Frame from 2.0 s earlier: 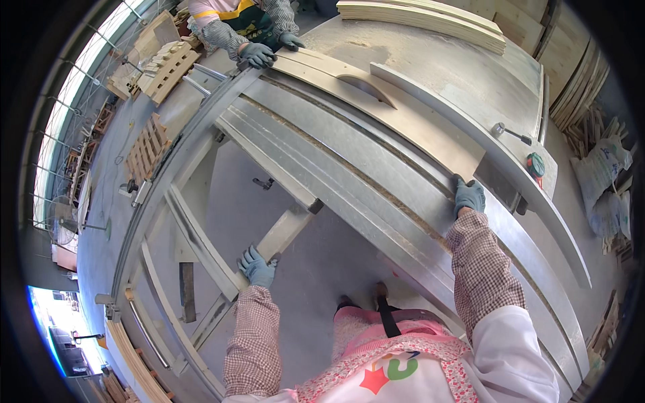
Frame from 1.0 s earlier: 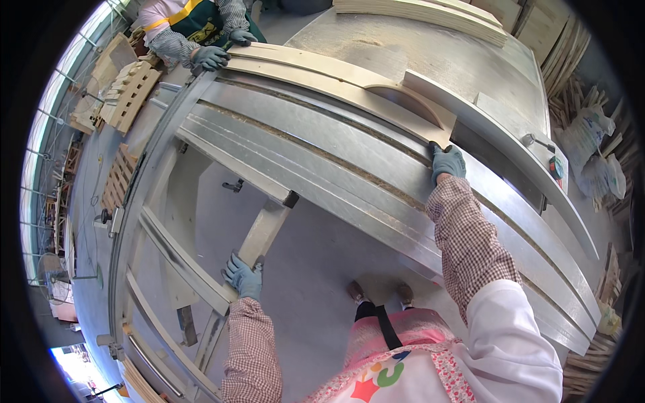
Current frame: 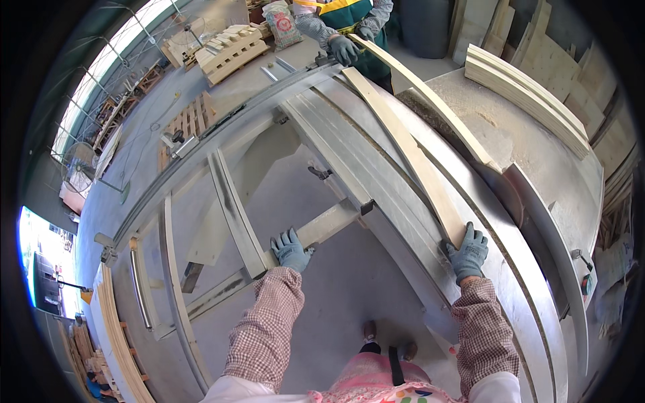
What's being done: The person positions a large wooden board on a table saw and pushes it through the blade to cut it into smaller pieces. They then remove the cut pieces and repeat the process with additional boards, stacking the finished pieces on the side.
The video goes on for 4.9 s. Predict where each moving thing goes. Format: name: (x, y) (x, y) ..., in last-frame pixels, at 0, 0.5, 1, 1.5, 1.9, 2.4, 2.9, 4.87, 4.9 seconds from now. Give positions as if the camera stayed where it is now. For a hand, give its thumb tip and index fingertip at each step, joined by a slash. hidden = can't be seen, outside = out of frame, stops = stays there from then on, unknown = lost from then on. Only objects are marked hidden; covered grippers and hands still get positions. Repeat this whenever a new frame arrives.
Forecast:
narrow plywood strip: (411, 151) (425, 199) (563, 137) (539, 128) (539, 128) (539, 128) (539, 128) hidden hidden
metal sliding saw carriage with frame: (388, 191) (404, 190) (413, 188) (450, 210) (471, 237) (505, 302) (542, 367) outside outside
left hand: (313, 249)/(290, 227) (316, 242)/(291, 224) (317, 238)/(290, 218) (327, 252)/(302, 232) (338, 275)/(312, 256) (358, 320)/(339, 304) (384, 397)/(368, 389) outside outside
right hand: (446, 246)/(469, 227) (479, 328)/(487, 305) unknown

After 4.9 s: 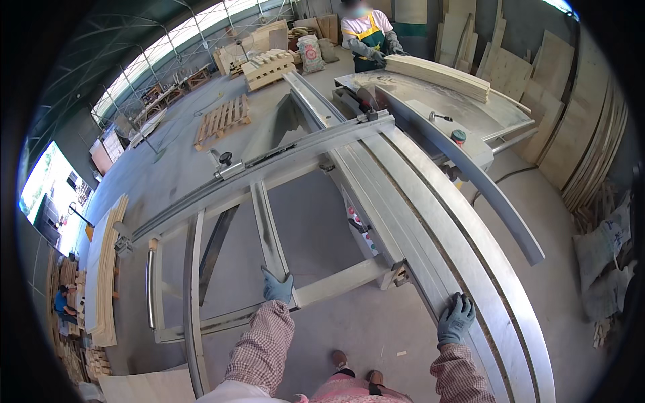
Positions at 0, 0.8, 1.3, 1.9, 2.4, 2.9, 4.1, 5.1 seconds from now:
metal sliding saw carriage with frame: (423, 234) (398, 230) (402, 259) (388, 262) (422, 313) (478, 385) (419, 217) (419, 217)
left hand: (290, 276)/(259, 266) (291, 295)/(260, 285) outside outside outside outside outside outside
right hand: (448, 310)/(458, 295) (446, 316)/(454, 300) (446, 327)/(457, 314) (439, 340)/(442, 328) (482, 356)/(487, 346) outside unknown

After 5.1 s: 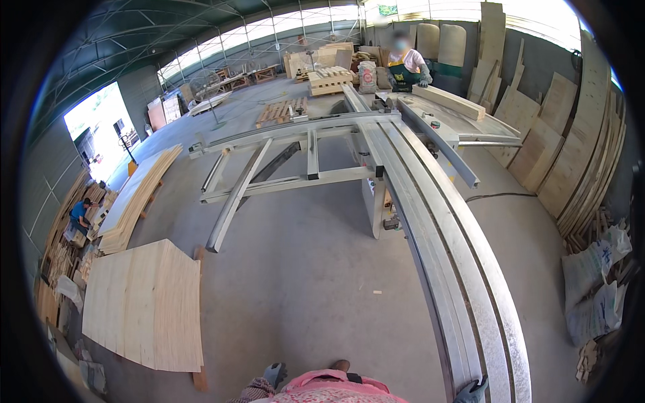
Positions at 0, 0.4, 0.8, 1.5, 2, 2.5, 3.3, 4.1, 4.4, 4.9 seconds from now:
left hand: (283, 363)/(285, 365) (290, 357)/(291, 361) (296, 340)/(297, 343) (306, 258)/(294, 252) (312, 190)/(299, 180) (316, 174)/(307, 174) (313, 179)/(306, 176) (315, 171)/(307, 171) (317, 169)/(315, 174) (315, 173)/(312, 177)
right hand: (475, 381)/(486, 377) (478, 385)/(491, 380) (466, 384)/(480, 379) (455, 244)/(464, 237) (445, 178)/(451, 174) (444, 172)/(451, 179) (444, 172)/(450, 180) (446, 173)/(451, 178) (454, 147)/(463, 145) (441, 65)/(447, 58)

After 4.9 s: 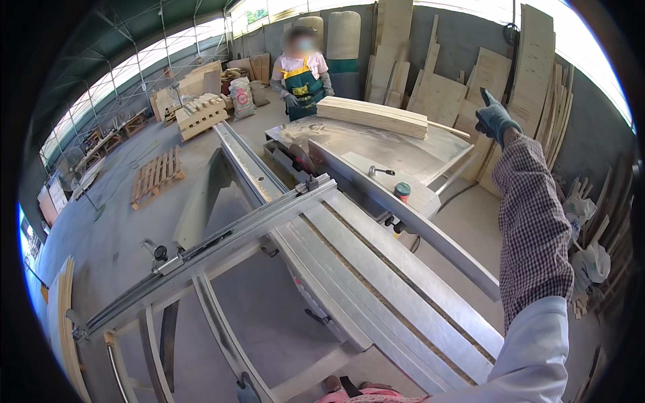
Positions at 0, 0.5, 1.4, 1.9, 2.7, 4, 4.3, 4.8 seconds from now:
long wide plywood board: hidden hidden hidden hidden (396, 79) (396, 79) (396, 79) (278, 222)
left hand: (245, 379)/(241, 379) (240, 378)/(240, 382) (231, 379)/(230, 379) (234, 379)/(230, 380) (232, 381)/(233, 385) (232, 388)/(235, 392) stops
right hand: (476, 115)/(478, 92) (468, 335)/(472, 327) (462, 349)/(472, 335) (462, 347)/(473, 335) (463, 351)/(472, 340) (415, 310)/(405, 305) (360, 318)/(348, 319) (330, 304)/(325, 311)

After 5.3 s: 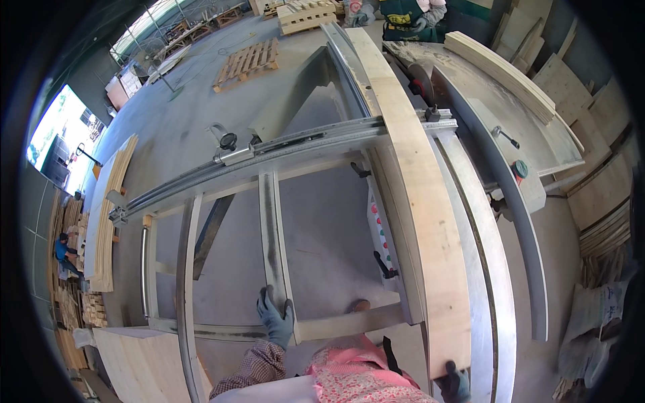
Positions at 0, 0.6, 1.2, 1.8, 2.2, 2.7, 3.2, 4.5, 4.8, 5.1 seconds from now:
long wide plywood board: (423, 181) (455, 280) (488, 334) (509, 325) (513, 323) (511, 301) (511, 282) (510, 281) (507, 259) (507, 253)
metal sliding saw carriage with frame: (464, 242) (464, 242) (464, 242) (464, 242) (464, 242) (464, 242) (460, 262) (461, 267) (451, 240) (445, 229)
left hand: (285, 305)/(267, 290) (429, 241)/(437, 244) (489, 395)/(488, 388) (508, 362)/(500, 358) (499, 316)/(495, 293) (509, 285)/(498, 263) (515, 285)/(506, 263) (517, 280)/(508, 260) (510, 254)/(500, 234) (506, 242)/(495, 222)
right hand: (447, 363)/(445, 353) outside outside outside outside outside/(530, 401) (523, 400)/(529, 394) (529, 391)/(526, 396) (534, 376)/(530, 386) (534, 367)/(529, 377)

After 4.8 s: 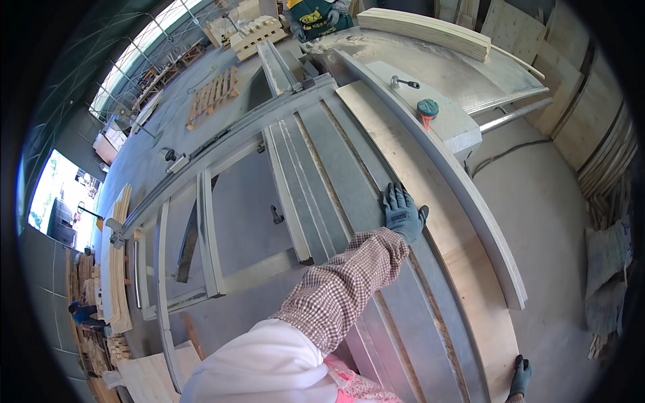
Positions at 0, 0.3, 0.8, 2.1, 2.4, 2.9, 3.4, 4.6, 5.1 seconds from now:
long wide plywood board: (445, 217) (446, 211) (413, 175) (402, 169) (405, 165) (410, 163) (413, 168) stops
metal sliding saw carriage with frame: (343, 207) (340, 197) hidden (309, 136) (315, 138) (314, 135) hidden (311, 131) (311, 125)
left hand: (424, 208)/(401, 187) (418, 196)/(395, 177) unknown
right hand: (521, 357)/(516, 370) (517, 346)/(514, 358) (458, 327)/(472, 310) (446, 263)/(432, 271) (455, 266)/(440, 273) (457, 277)/(444, 279) (454, 275)/(441, 278) (453, 259)/(442, 259) (424, 250)/(425, 250)

